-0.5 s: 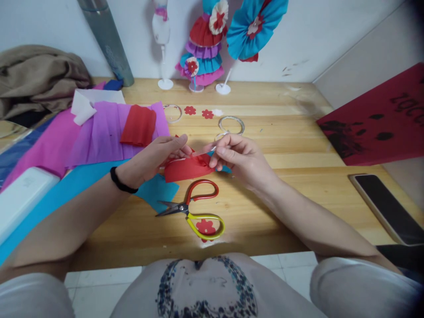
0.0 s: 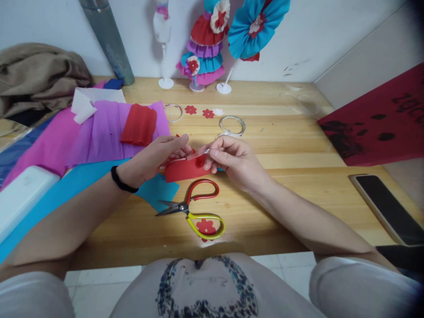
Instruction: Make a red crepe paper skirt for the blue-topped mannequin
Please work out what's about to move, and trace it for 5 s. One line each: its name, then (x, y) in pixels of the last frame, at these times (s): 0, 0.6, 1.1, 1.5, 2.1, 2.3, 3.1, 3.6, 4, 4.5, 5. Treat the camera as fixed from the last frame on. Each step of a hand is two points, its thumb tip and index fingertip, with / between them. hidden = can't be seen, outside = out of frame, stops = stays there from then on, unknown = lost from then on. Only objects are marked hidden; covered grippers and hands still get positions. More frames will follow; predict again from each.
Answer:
thin strip of double-sided tape: (197, 154) (196, 155) (196, 156) (197, 158) (199, 158) (199, 158) (203, 162) stops
left hand: (192, 136)/(193, 155) (193, 136)/(193, 156) (195, 139)/(192, 156) (192, 158)/(192, 156) (195, 159)/(192, 156) (195, 160)/(193, 155) (193, 166)/(194, 157) stops
right hand: (206, 149)/(212, 157) (204, 152)/(209, 158) (203, 152)/(208, 159) (201, 156)/(210, 162) (208, 156)/(211, 161) (208, 155)/(212, 159) (212, 165)/(218, 166) (210, 167)/(217, 168) (213, 169)/(221, 163) (214, 171)/(226, 169) (221, 169)/(227, 166)

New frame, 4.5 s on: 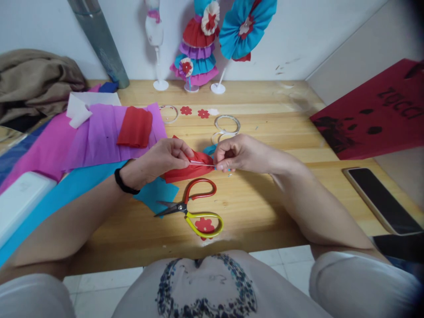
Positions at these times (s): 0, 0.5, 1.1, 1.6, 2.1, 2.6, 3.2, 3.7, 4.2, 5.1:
thin strip of double-sided tape: (201, 163) (199, 161) (196, 162) (194, 162) (194, 160) stops
left hand: (191, 167)/(192, 159) (188, 166)/(189, 158) (184, 165)/(189, 164) (181, 163)/(187, 163) (178, 162)/(185, 163) stops
right hand: (210, 170)/(222, 168) (216, 167)/(222, 164) (212, 159)/(209, 163) (201, 157)/(204, 162) (202, 154)/(207, 160) (202, 154)/(207, 160) (202, 154)/(209, 159) (201, 156)/(209, 163) (204, 159)/(205, 164) (203, 154)/(209, 161)

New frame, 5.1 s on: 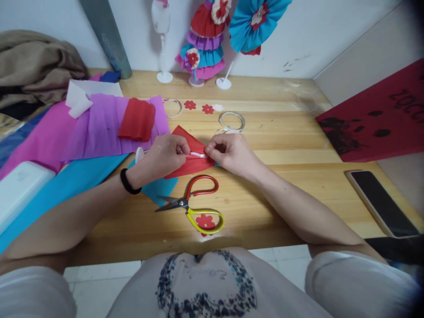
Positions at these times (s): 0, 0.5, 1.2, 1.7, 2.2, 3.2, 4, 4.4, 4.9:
right hand: (207, 150)/(212, 158) (210, 163)/(205, 167) (205, 152)/(207, 155) (210, 149)/(212, 154) (206, 152)/(210, 155) (212, 149)/(215, 154) (222, 146)/(218, 148) (225, 140)/(222, 144) (220, 160)/(208, 167)

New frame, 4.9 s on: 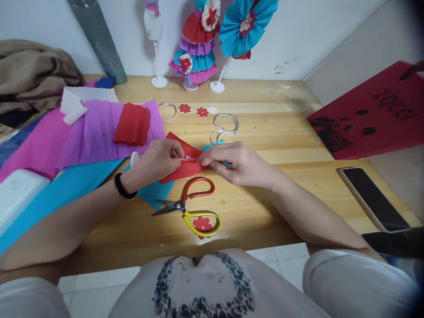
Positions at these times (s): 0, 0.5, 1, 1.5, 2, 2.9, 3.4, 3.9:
right hand: (214, 162)/(203, 170) (218, 164)/(206, 172) (202, 154)/(202, 157) (207, 153)/(210, 157) (203, 157)/(207, 161) (201, 153)/(200, 153) (196, 151)/(202, 156) (195, 151)/(200, 156)

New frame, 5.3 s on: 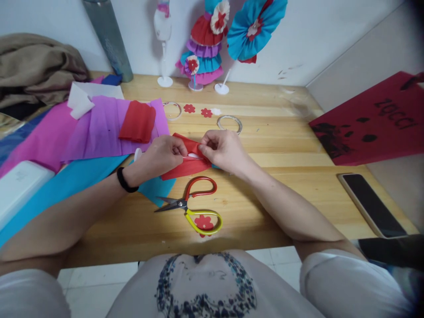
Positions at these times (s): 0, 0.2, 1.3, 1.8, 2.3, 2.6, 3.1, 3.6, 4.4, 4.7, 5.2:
left hand: (178, 158)/(185, 159) (178, 158)/(185, 161) (178, 158)/(184, 158) (177, 158)/(184, 159) (180, 158)/(185, 157) (180, 158)/(186, 154) (183, 159)/(185, 153) (185, 160)/(185, 154) (187, 158)/(187, 155) (187, 156)/(187, 155) (184, 169)/(183, 157)
right hand: (200, 149)/(204, 152) (202, 156)/(205, 156) (203, 157)/(199, 152) (204, 150)/(201, 147) (201, 152)/(199, 150) (202, 154)/(198, 155) (199, 156)/(196, 158) (200, 159)/(196, 163) (202, 159)/(198, 165) (201, 159)/(198, 165) (197, 161)/(195, 164)

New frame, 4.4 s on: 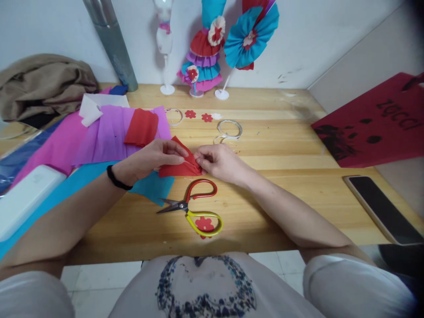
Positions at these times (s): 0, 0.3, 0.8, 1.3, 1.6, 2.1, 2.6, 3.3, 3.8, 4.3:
blue-topped mannequin with red crepe paper skirt: (187, 163) (187, 163) (186, 165) (187, 163) (187, 163) (195, 146) (207, 131) (192, 125) (194, 145) (188, 156)
left hand: (187, 162)/(187, 158) (187, 159)/(187, 158) (184, 171)/(184, 160) (178, 173)/(182, 157) (177, 171)/(181, 158) (189, 170)/(190, 152) (205, 136)/(204, 138) (188, 128)/(192, 129) (182, 147)/(176, 151) (176, 149)/(171, 155)
right hand: (202, 162)/(199, 168) (201, 162)/(198, 168) (197, 164)/(195, 167) (210, 163)/(204, 158) (206, 168)/(191, 151) (221, 132)/(198, 115) (220, 102)/(224, 110) (205, 92)/(214, 114) (216, 150)/(208, 135) (202, 169)/(198, 155)

